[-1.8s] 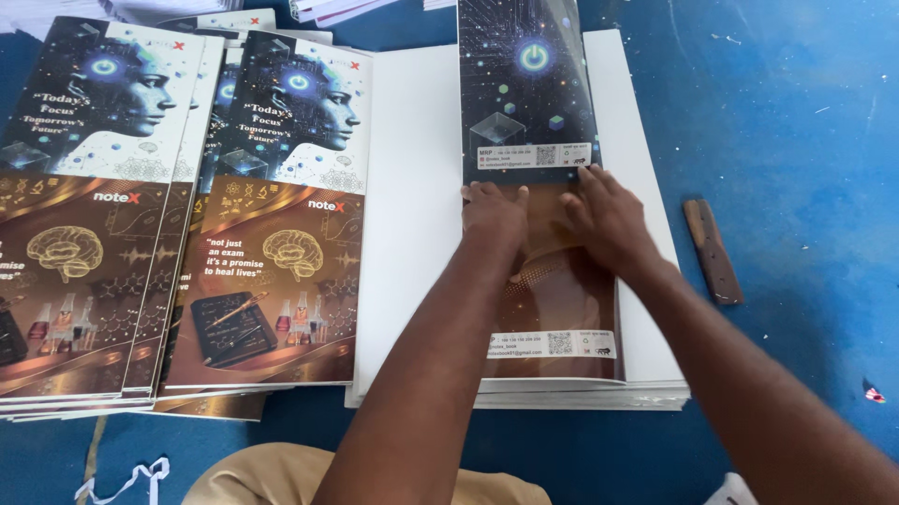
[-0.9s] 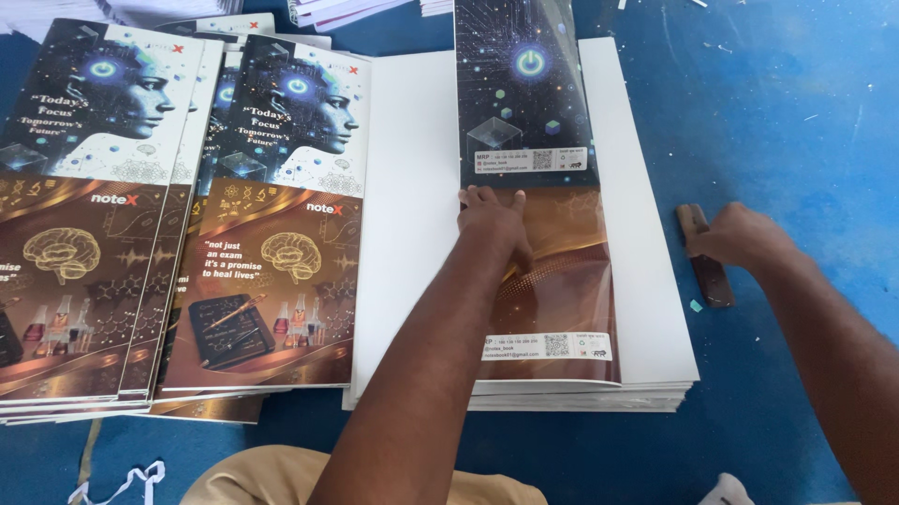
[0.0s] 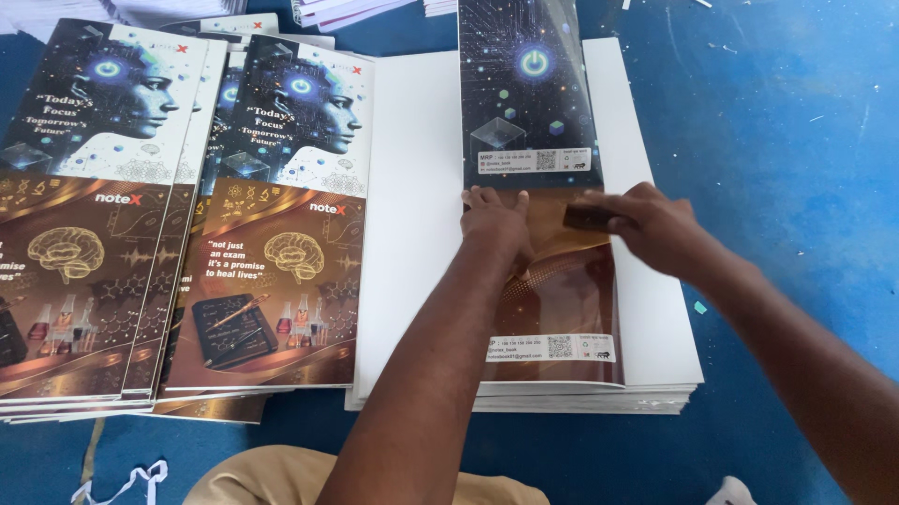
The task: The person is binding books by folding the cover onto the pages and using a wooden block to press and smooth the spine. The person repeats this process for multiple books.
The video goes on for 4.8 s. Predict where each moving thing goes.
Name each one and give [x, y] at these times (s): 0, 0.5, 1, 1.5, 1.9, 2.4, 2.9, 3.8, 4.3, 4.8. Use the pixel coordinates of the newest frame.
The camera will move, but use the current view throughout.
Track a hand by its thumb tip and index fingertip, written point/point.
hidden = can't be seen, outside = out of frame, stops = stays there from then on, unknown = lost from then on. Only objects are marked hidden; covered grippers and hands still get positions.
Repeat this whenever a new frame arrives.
brown wooden block: [596, 219] [587, 251] [586, 211] [583, 172] [584, 149] [583, 128] [582, 109] [581, 77] [580, 62] [583, 51]
left hand: [523, 279]/[522, 188] [523, 278]/[521, 190] [513, 278]/[521, 182] [517, 282]/[522, 181] [513, 279]/[522, 181] [512, 285]/[521, 181] [514, 281]/[522, 181] [514, 278]/[521, 180] [513, 271]/[522, 182] [507, 246]/[520, 184]
right hand: [615, 223]/[592, 203] [602, 253]/[581, 228] [611, 215]/[588, 192] [614, 180]/[590, 157] [608, 163]/[592, 135] [603, 144]/[596, 113] [600, 129]/[595, 96] [595, 99]/[594, 69] [594, 85]/[596, 58] [596, 74]/[599, 47]

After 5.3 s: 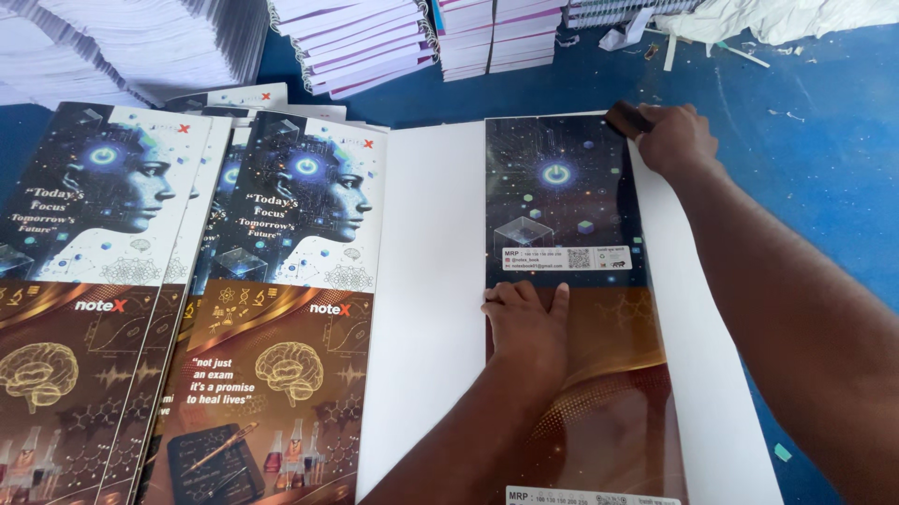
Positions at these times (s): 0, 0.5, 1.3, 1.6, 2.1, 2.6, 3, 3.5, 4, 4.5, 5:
brown wooden block: [628, 121] [622, 150] [627, 206] [629, 228] [628, 271] [635, 315] [639, 345] [647, 377] [647, 396] [654, 425] [658, 465]
left hand: [546, 356]/[558, 280] [544, 366]/[559, 280] [553, 381]/[560, 279] [551, 382]/[560, 278] [555, 384]/[562, 277] [553, 381]/[564, 278] [553, 382]/[564, 279] [555, 388]/[564, 280] [553, 391]/[561, 282] [552, 379]/[565, 280] [558, 391]/[565, 280]
right hand: [640, 137]/[641, 106] [642, 162]/[633, 133] [646, 215]/[633, 184] [651, 236]/[634, 204] [655, 277]/[635, 243] [663, 320]/[640, 285] [669, 349]/[644, 311] [676, 382]/[651, 343] [679, 402]/[652, 366] [688, 431]/[656, 390] [686, 465]/[650, 428]

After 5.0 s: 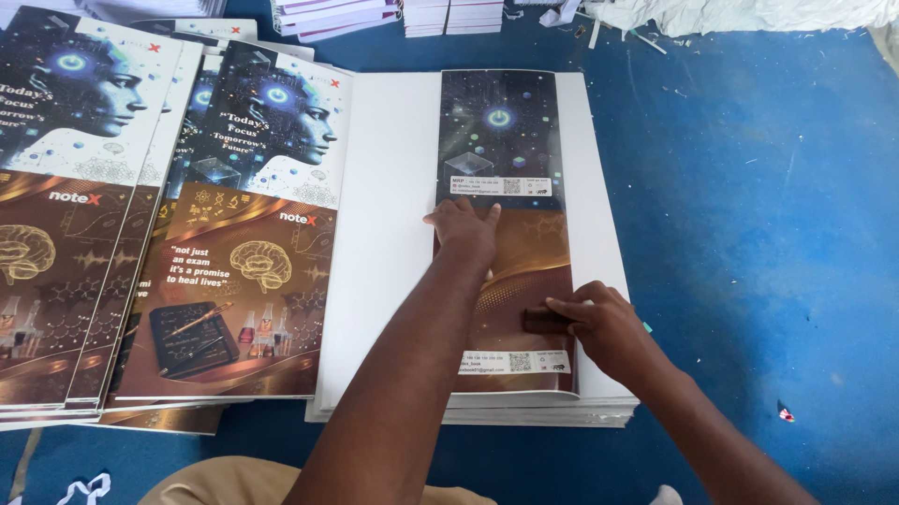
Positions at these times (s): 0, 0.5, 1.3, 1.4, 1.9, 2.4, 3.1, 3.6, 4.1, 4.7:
brown wooden block: [548, 321] [552, 354] [560, 383] [561, 385] [578, 330] [648, 280] [655, 282] stops
left hand: [483, 285]/[495, 202] [482, 286]/[495, 201] [484, 274]/[490, 203] [486, 273]/[490, 203] [486, 278]/[490, 209] [485, 276]/[488, 211] [485, 275]/[480, 214] [484, 273]/[478, 215] [484, 261]/[479, 245] [598, 307]/[528, 233]
right hand: [568, 326]/[547, 302] [577, 352]/[544, 331] [574, 369]/[552, 364] [571, 369]/[549, 364] [596, 340]/[581, 326] [659, 276]/[660, 249] [669, 275]/[681, 249] [583, 272]/[592, 255] [578, 278]/[585, 261] [612, 247]/[585, 249]

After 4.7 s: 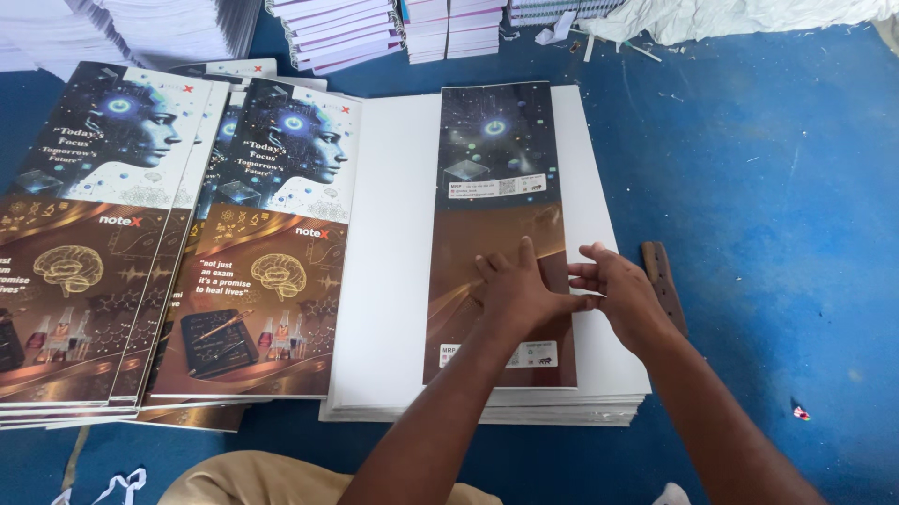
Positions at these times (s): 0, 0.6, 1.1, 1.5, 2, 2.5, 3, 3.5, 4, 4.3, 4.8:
printed notebook cover sheet: [497, 216] [492, 207] [471, 194] [439, 158] [364, 183] [295, 195] [257, 210] [264, 219] stops
left hand: [590, 308]/[522, 239] [567, 267]/[538, 234] [517, 249]/[525, 196] [446, 242]/[443, 195] [327, 224]/[336, 174] [250, 238]/[254, 182] [194, 276]/[192, 226] [197, 289]/[184, 243] [219, 257]/[203, 236] [260, 245]/[258, 253] [376, 257]/[368, 255]
right hand: [601, 249]/[579, 253] [591, 250]/[567, 264] [586, 257]/[570, 267] [581, 259]/[571, 267] [581, 261]/[569, 267] [575, 262]/[565, 272] [576, 263]/[566, 272] [571, 265]/[565, 270] [570, 267]/[565, 270] [568, 268]/[564, 270] [565, 274]/[565, 270]

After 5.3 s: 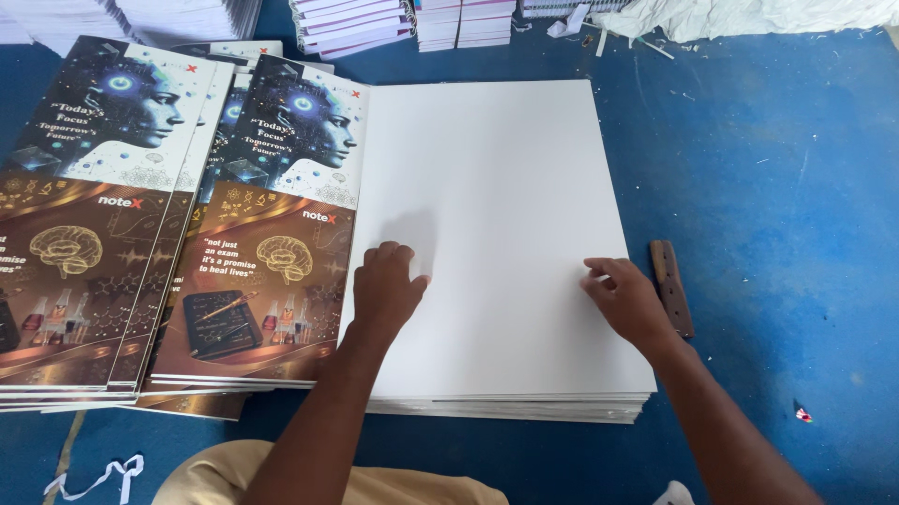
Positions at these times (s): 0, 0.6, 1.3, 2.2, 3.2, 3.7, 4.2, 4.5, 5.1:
printed notebook cover sheet: [487, 226] [487, 226] [487, 226] [491, 225] [500, 225] [499, 226] [504, 225] [518, 223] [543, 222]
left hand: [424, 281]/[409, 257] [425, 279]/[409, 254] [426, 282]/[410, 257] [426, 281]/[410, 256] [372, 264]/[356, 246] [369, 258]/[355, 251] [377, 262]/[365, 244] [387, 255]/[374, 237] [412, 254]/[400, 236]
right hand: [586, 281]/[587, 264] [593, 287]/[643, 265] [591, 290]/[634, 263] [605, 271]/[625, 272] [637, 261]/[632, 268] [636, 258]/[636, 260] [637, 262]/[645, 253] [649, 258]/[657, 250] [682, 247]/[686, 237]

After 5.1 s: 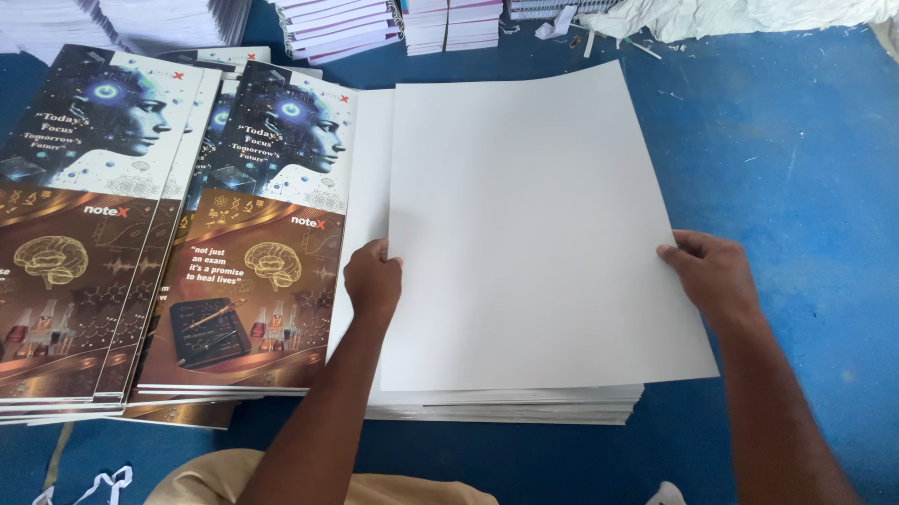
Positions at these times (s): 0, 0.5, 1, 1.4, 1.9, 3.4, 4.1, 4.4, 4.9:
printed notebook cover sheet: [528, 226] [550, 227] [569, 226] [571, 228] [563, 229] [559, 208] [533, 206] [519, 206] [511, 207]
left hand: [398, 261]/[386, 242] [420, 263]/[405, 245] [440, 264]/[426, 245] [445, 265]/[432, 243] [439, 264]/[434, 244] [461, 236]/[470, 253] [469, 225]/[473, 244] [465, 233]/[462, 254] [459, 235]/[452, 253]
right hand: [664, 249]/[669, 239] [685, 239]/[686, 228] [695, 227]/[697, 217] [675, 224]/[682, 210] [620, 227]/[650, 206] [486, 271]/[514, 231] [458, 284]/[477, 240] [480, 262]/[491, 229] [513, 220]/[542, 175]

